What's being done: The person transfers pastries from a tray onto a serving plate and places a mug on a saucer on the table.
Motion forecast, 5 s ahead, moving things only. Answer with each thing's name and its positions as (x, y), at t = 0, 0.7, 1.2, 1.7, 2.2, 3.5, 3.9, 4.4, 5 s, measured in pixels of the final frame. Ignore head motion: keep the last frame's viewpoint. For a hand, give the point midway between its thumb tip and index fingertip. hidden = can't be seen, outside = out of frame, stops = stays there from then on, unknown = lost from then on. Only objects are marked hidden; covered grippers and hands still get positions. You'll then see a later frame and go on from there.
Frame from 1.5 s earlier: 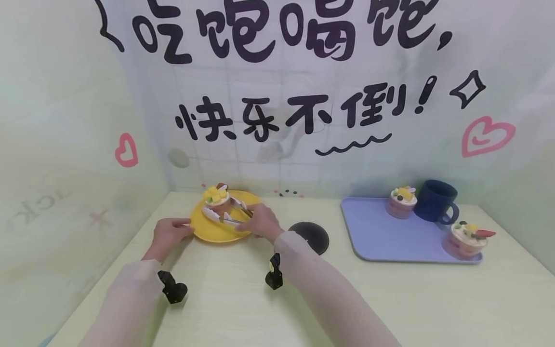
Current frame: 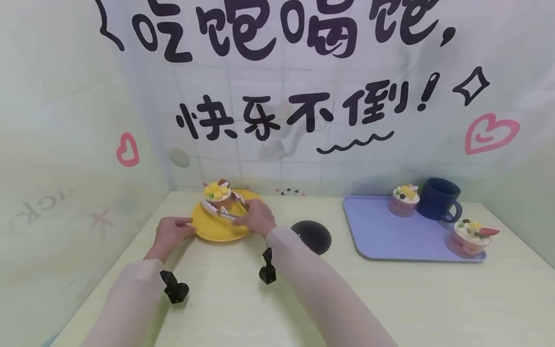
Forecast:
metal tongs with white tips: (232, 210) (234, 212) (237, 209) (240, 207) (249, 205) (268, 203) (280, 203) (296, 206) (315, 207)
right hand: (229, 215) (233, 215) (238, 214) (242, 210) (250, 207) (268, 204) (282, 207) (296, 209) (316, 211)

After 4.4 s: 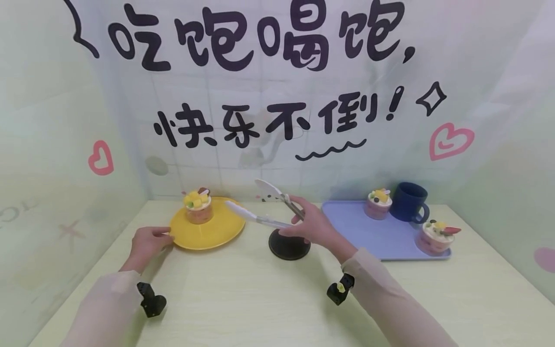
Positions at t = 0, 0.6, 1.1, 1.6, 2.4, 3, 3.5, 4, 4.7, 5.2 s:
metal tongs with white tips: (276, 211) (294, 211) (307, 215) (318, 219) (348, 221) (366, 224) (381, 228) (394, 229) (417, 231) (434, 233)
right hand: (276, 213) (295, 215) (310, 219) (321, 221) (347, 225) (366, 229) (381, 233) (394, 234) (418, 236) (437, 238)

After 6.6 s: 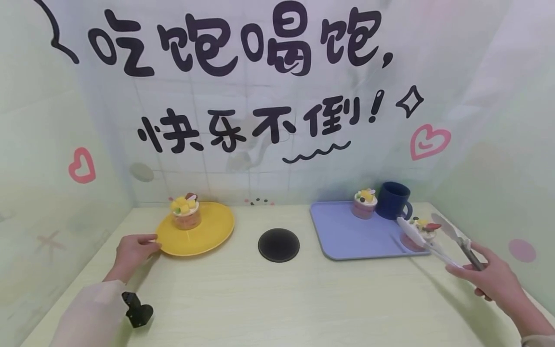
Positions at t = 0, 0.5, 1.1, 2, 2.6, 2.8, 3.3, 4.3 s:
metal tongs with white tips: (446, 246) (443, 254) stops
right hand: (453, 253) (449, 261) stops

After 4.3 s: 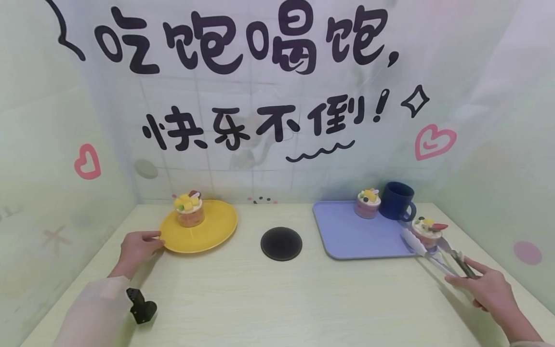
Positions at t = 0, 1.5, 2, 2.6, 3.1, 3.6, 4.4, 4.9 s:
metal tongs with white tips: (445, 255) (441, 246) (431, 245) (418, 242) (410, 239) (402, 236) (387, 233) (383, 228)
pink cupcake with red strawberry slice: (427, 233) (418, 222) (408, 221) (396, 218) (387, 216) (379, 214) (365, 211) (360, 208)
right hand: (450, 265) (445, 258) (434, 256) (420, 251) (412, 248) (402, 244) (388, 240) (384, 236)

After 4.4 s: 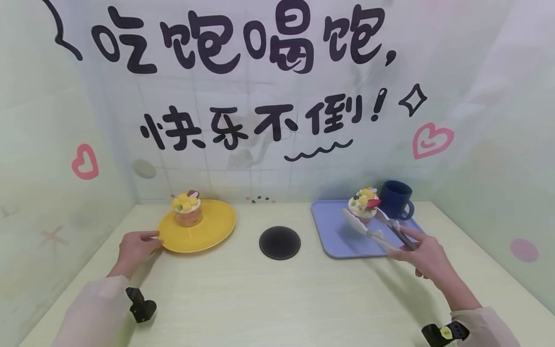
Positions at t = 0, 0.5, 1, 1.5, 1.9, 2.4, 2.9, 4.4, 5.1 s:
metal tongs with white tips: (385, 231) (381, 227) (372, 224) (360, 220) (350, 218) (340, 217) (327, 216) (297, 215) (278, 219)
pink cupcake with red strawberry slice: (362, 210) (358, 207) (349, 203) (337, 201) (328, 199) (316, 200) (305, 200) (277, 201) (256, 205)
right hand: (386, 238) (381, 235) (373, 231) (359, 226) (350, 224) (340, 223) (328, 223) (301, 221) (281, 224)

